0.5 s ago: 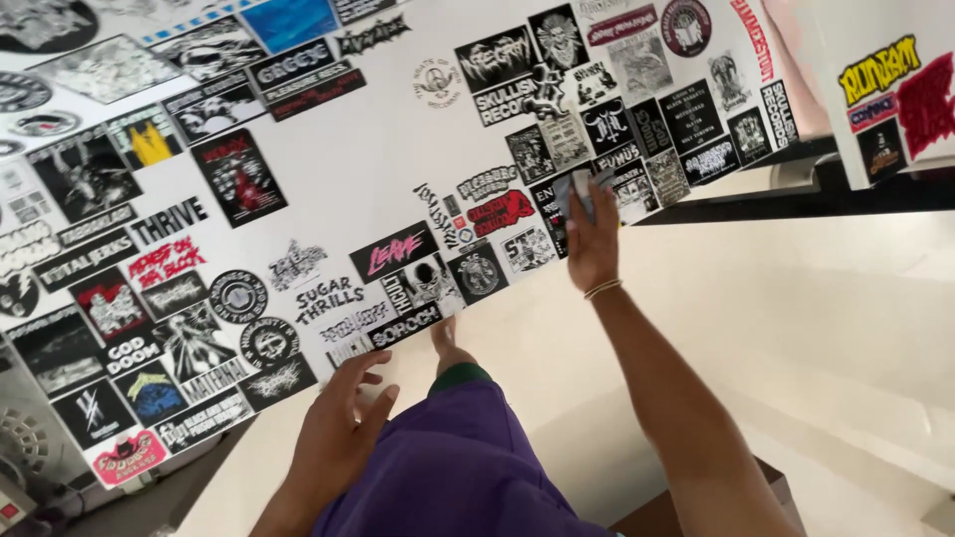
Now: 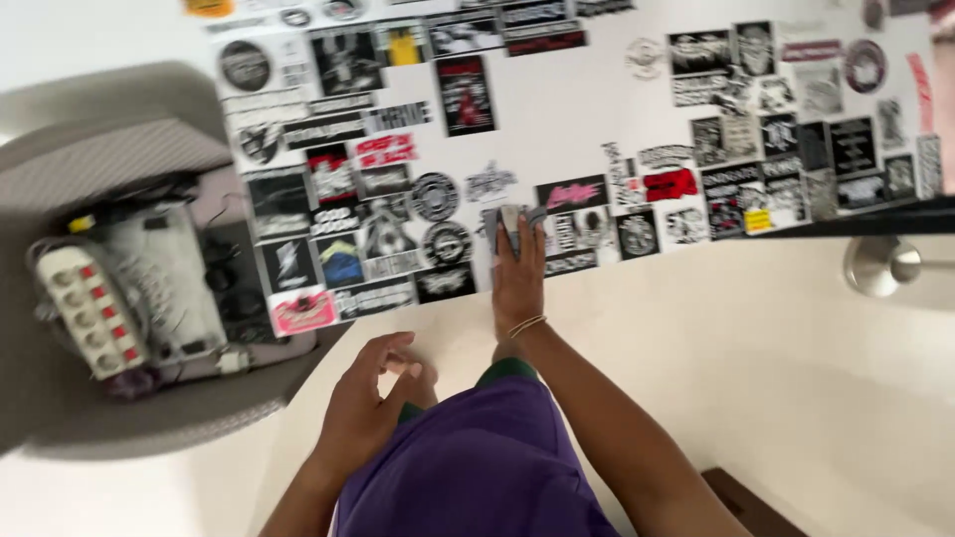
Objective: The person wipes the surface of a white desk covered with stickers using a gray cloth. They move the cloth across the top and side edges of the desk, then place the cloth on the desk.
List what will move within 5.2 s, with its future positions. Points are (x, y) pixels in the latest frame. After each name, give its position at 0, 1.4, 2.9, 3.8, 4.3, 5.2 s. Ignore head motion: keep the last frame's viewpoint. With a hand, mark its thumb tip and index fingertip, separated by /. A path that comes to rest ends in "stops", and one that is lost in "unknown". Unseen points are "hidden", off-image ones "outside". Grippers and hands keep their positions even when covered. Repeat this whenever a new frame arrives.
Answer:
gray cloth: (512, 225) (232, 240) (271, 339) (489, 302) (629, 267) (681, 280)
left hand: (414, 369)/(412, 337) (203, 416)/(197, 390) (221, 488)/(208, 454) (459, 436)/(460, 401) (640, 381)/(635, 350) (712, 339)/(700, 313)
right hand: (498, 256)/(497, 228) (255, 236)/(262, 230) (310, 361)/(290, 350) (524, 322)/(499, 312) (653, 289)/(632, 275) (691, 279)/(684, 272)

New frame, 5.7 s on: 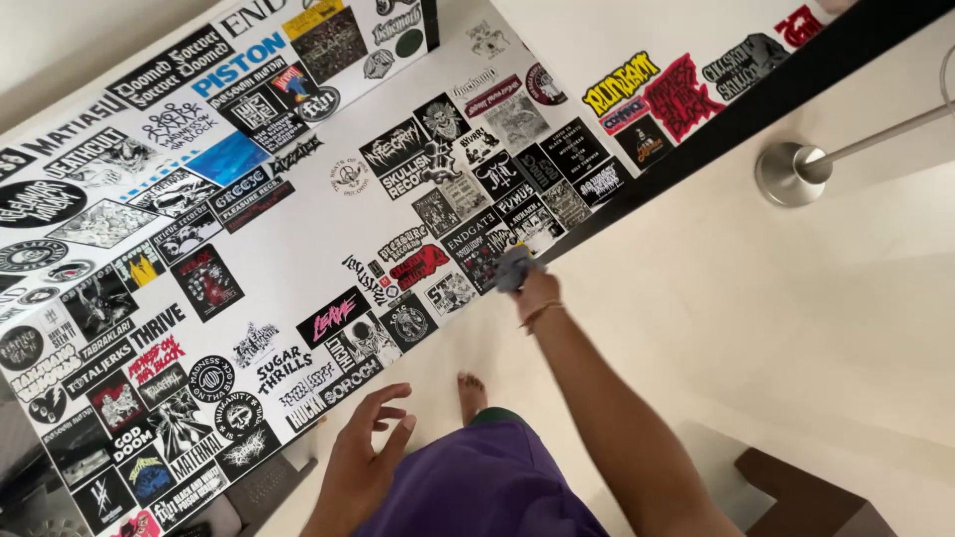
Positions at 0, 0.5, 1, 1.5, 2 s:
gray cloth: (513, 270) (526, 264) (476, 351) (372, 439) (347, 466)
left hand: (408, 418)/(408, 389) (398, 437)/(398, 408) (397, 457)/(399, 427) (360, 487)/(380, 438) (327, 501)/(350, 446)
right hand: (530, 269)/(524, 264) (539, 271)/(528, 266) (485, 341)/(464, 330) (384, 434)/(368, 380) (339, 480)/(358, 432)

